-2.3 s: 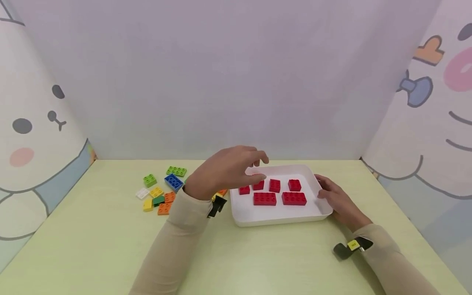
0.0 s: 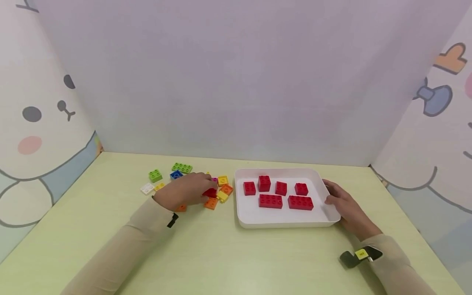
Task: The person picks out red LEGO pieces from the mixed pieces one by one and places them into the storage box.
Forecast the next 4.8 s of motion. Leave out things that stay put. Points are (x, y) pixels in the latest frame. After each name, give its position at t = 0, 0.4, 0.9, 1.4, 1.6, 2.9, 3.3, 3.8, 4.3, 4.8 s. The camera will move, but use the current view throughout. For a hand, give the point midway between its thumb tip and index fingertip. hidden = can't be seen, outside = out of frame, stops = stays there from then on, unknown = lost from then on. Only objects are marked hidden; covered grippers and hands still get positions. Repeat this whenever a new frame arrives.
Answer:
red LEGO brick: (210, 193) (209, 194) (209, 195) (209, 196) (209, 193) (250, 166) (255, 170) (273, 171) (294, 175) (300, 188)
left hand: (219, 196) (218, 197) (220, 195) (216, 199) (217, 196) (261, 173) (264, 173) (282, 178) (299, 181) (306, 194)

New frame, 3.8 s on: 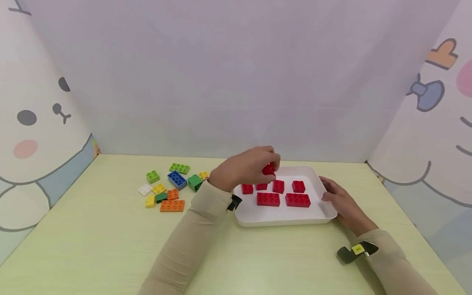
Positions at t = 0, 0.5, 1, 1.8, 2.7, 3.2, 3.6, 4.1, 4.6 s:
red LEGO brick: (269, 170) (290, 172) (296, 186) (290, 202) (284, 213) stops
left hand: (279, 176) (296, 179) (303, 191) (296, 207) (294, 213) (293, 215) (294, 212) (267, 161) (255, 155)

